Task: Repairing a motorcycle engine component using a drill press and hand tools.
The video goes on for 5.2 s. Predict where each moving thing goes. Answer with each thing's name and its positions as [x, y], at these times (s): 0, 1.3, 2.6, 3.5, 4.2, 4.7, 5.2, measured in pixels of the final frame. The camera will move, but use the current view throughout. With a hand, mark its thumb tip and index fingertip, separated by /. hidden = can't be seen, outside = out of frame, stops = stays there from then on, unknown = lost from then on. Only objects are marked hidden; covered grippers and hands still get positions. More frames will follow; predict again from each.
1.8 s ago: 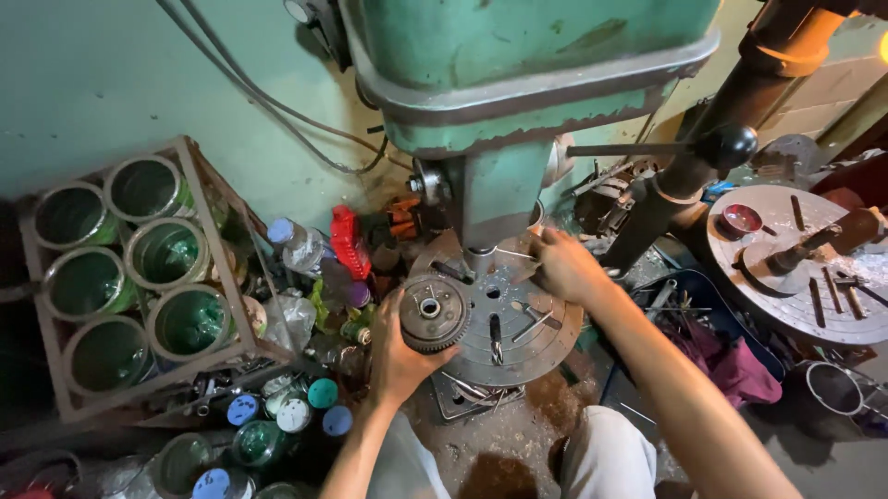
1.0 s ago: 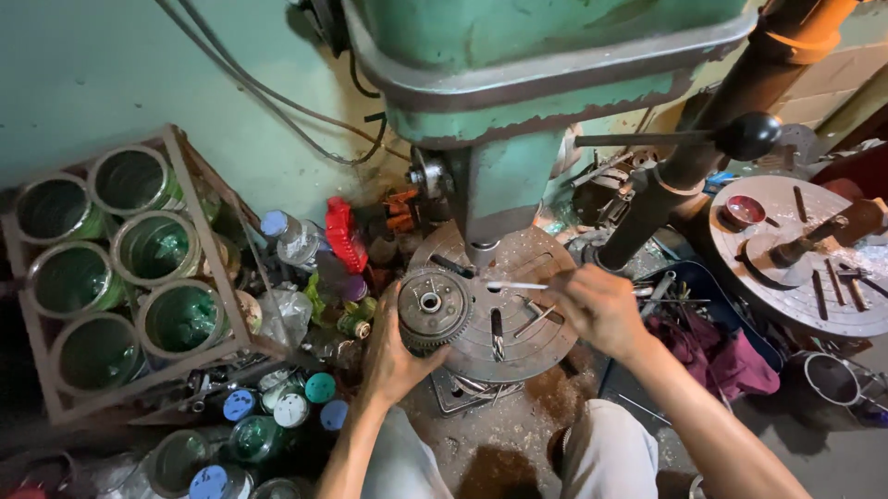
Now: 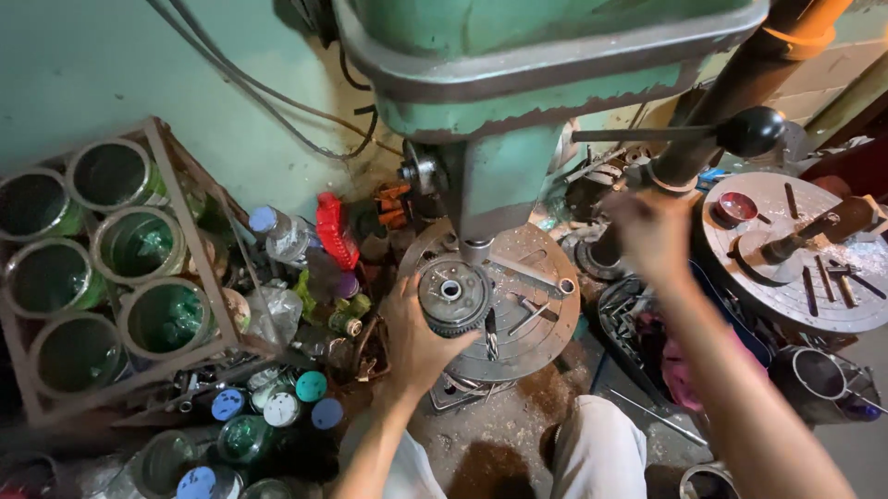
drill press feed lever with black knob: [663, 134] [600, 189] [598, 190] [594, 196] stops
right hand: [618, 198]/[614, 200] [619, 223]/[591, 222] [588, 221]/[579, 231] [598, 228]/[577, 221] [596, 229]/[580, 227] [592, 237]/[588, 239] [597, 234]/[586, 241]

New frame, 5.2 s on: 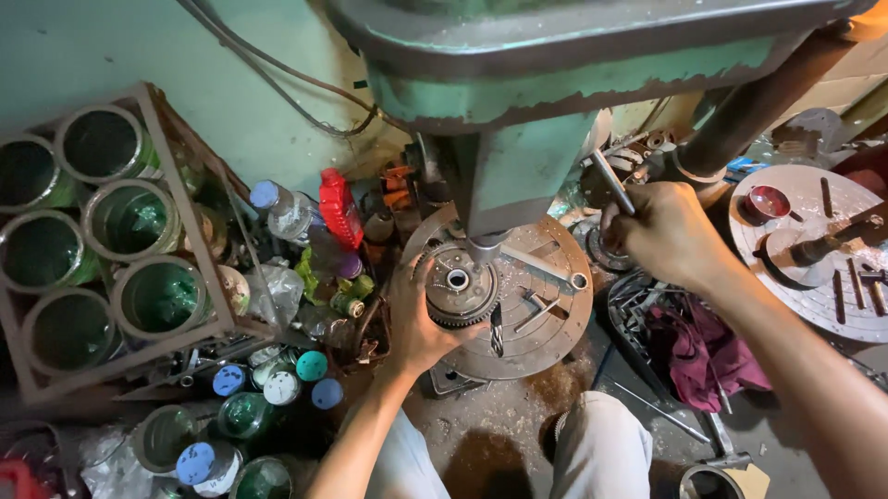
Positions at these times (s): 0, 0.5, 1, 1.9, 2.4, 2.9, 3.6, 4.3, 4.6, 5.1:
round toothed clutch gear: [459, 286] [456, 288] [456, 287] [457, 285] [458, 285] [459, 286] [460, 286] [461, 286] [459, 281] [416, 289]
combination wrench: [541, 266] [541, 266] [541, 266] [541, 266] [541, 266] [541, 266] [541, 266] [541, 266] [541, 266] [557, 250]
drill press feed lever with black knob: [619, 193] [616, 196] [617, 196] [615, 194] [615, 192] [614, 193] [614, 194] [616, 190] [689, 127] [689, 127]
left hand: [486, 326]/[433, 259] [483, 324]/[428, 260] [481, 324]/[427, 259] [485, 321]/[430, 259] [484, 323]/[431, 258] [488, 328]/[432, 260] [488, 327]/[431, 259] [489, 328]/[434, 258] [484, 322]/[432, 254] [446, 328]/[389, 261]
right hand: [623, 233]/[610, 239] [622, 232]/[609, 238] [630, 231]/[611, 229] [627, 226]/[604, 222] [629, 227]/[606, 213] [617, 230]/[620, 233] [617, 227]/[627, 234] [593, 215]/[592, 224] [554, 241]/[558, 225] [578, 273]/[572, 263]

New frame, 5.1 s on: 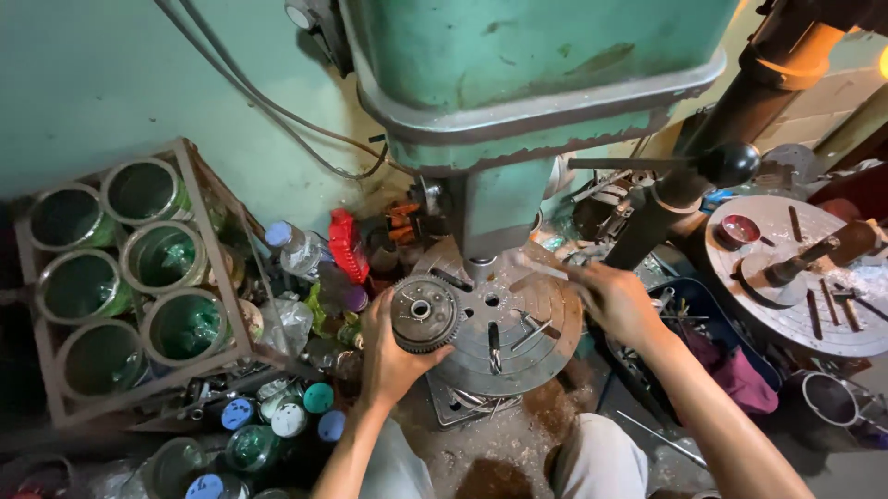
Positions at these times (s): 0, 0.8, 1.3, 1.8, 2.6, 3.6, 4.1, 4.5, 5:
round toothed clutch gear: [423, 313] [459, 310] stops
combination wrench: [551, 272] [526, 269] [534, 275] stops
drill press feed lever with black knob: [652, 164] [652, 164] [652, 164] [661, 168] [615, 213] [605, 215] [598, 217] [608, 211] [609, 212]
left hand: [453, 349]/[398, 288] [485, 348]/[417, 290] [487, 346]/[434, 278] [492, 348]/[436, 280] [486, 346]/[433, 284] [487, 347]/[435, 286] stops
right hand: [574, 294]/[567, 284] [529, 285]/[516, 263] [761, 108]/[699, 128] [647, 214]/[674, 232] [623, 246]/[586, 237] [609, 246]/[585, 236] [596, 251]/[587, 248] [601, 250]/[598, 254] [600, 250]/[600, 259]

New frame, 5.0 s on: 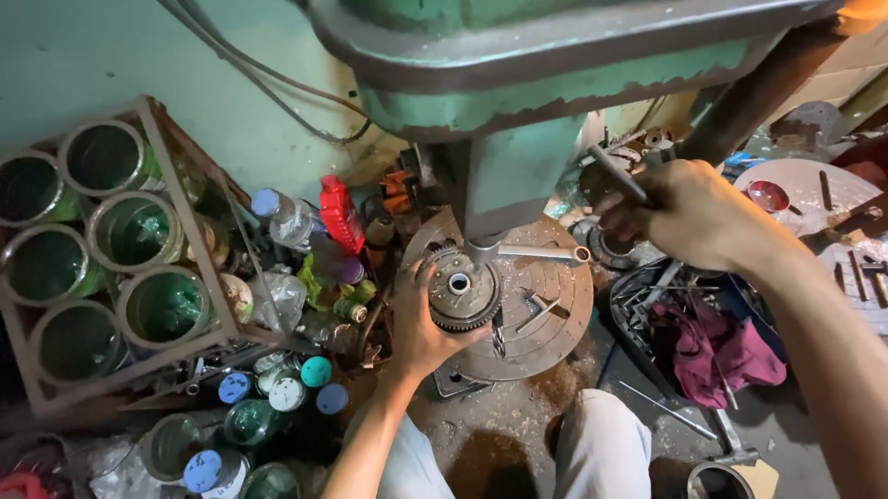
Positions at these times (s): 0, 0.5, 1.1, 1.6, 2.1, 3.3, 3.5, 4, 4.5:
drill press feed lever with black knob: [627, 183] [613, 193] stops

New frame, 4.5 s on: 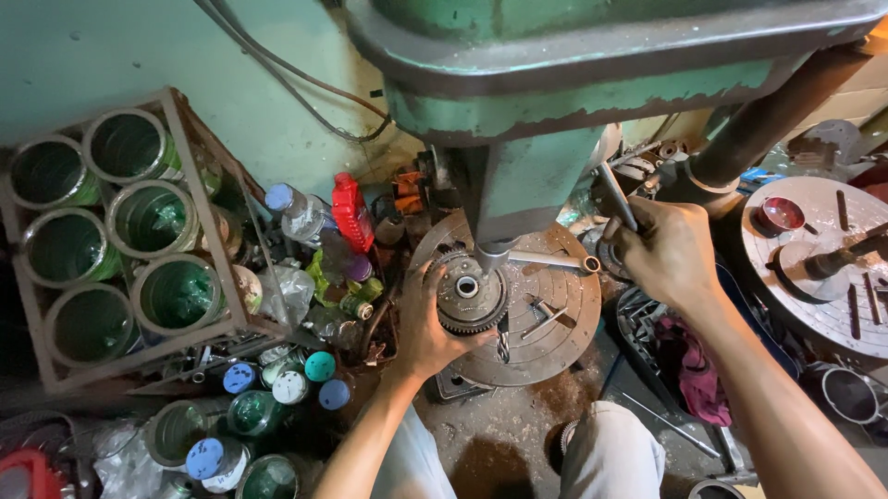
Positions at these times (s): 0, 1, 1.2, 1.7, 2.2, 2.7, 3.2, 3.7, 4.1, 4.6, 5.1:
round toothed clutch gear: [470, 292] [472, 291] [464, 289] [433, 300] [434, 301] [459, 289] [472, 293] stops
combination wrench: [552, 259] [552, 259] [520, 249] [572, 269] [559, 259] [536, 253] [557, 266] stops
drill press feed lever with black knob: [623, 205] [704, 134] [704, 134] [704, 134] [704, 134] [704, 134] [704, 143] [658, 192] [648, 197] stops
left hand: [499, 333]/[446, 265] [499, 330]/[450, 262] [488, 328]/[438, 261] [462, 339]/[409, 272] [452, 344]/[405, 267] [481, 329]/[433, 257] [496, 336]/[440, 258] stops
right hand: [623, 237]/[631, 249] [640, 195]/[630, 190] [537, 265]/[538, 248] [611, 282]/[608, 277] [590, 285]/[589, 272] [560, 262]/[563, 239] [749, 131]/[756, 141] [653, 234]/[627, 239] [669, 240]/[621, 237] [658, 240]/[631, 236] [654, 242]/[627, 238]

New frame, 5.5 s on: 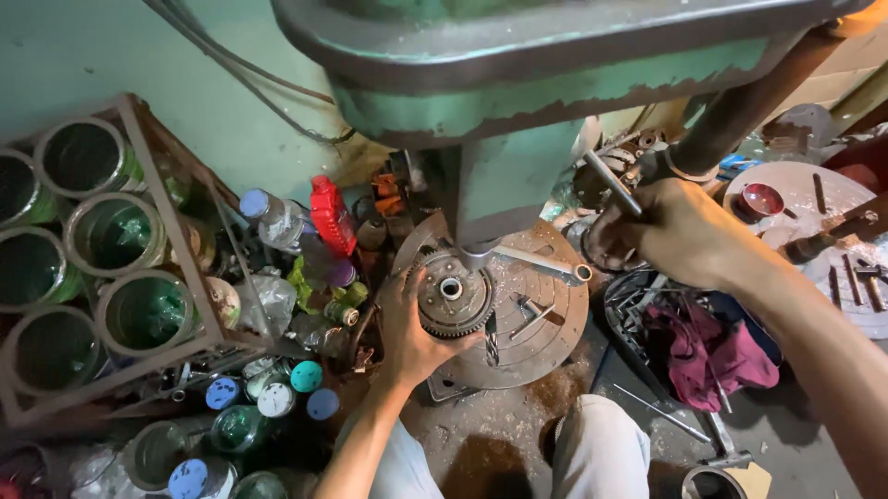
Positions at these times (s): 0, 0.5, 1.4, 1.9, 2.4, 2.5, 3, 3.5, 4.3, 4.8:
drill press feed lever with black knob: [622, 191] [626, 194] [608, 204] [614, 204] [611, 203] stops
right hand: [638, 236]/[604, 241] [628, 238]/[607, 247] [624, 245]/[593, 247] [623, 243]/[597, 244] [627, 243]/[602, 244] [625, 242]/[600, 243] [622, 244]/[598, 242] [625, 244]/[598, 242] [616, 240]/[594, 235] [618, 241]/[596, 233]

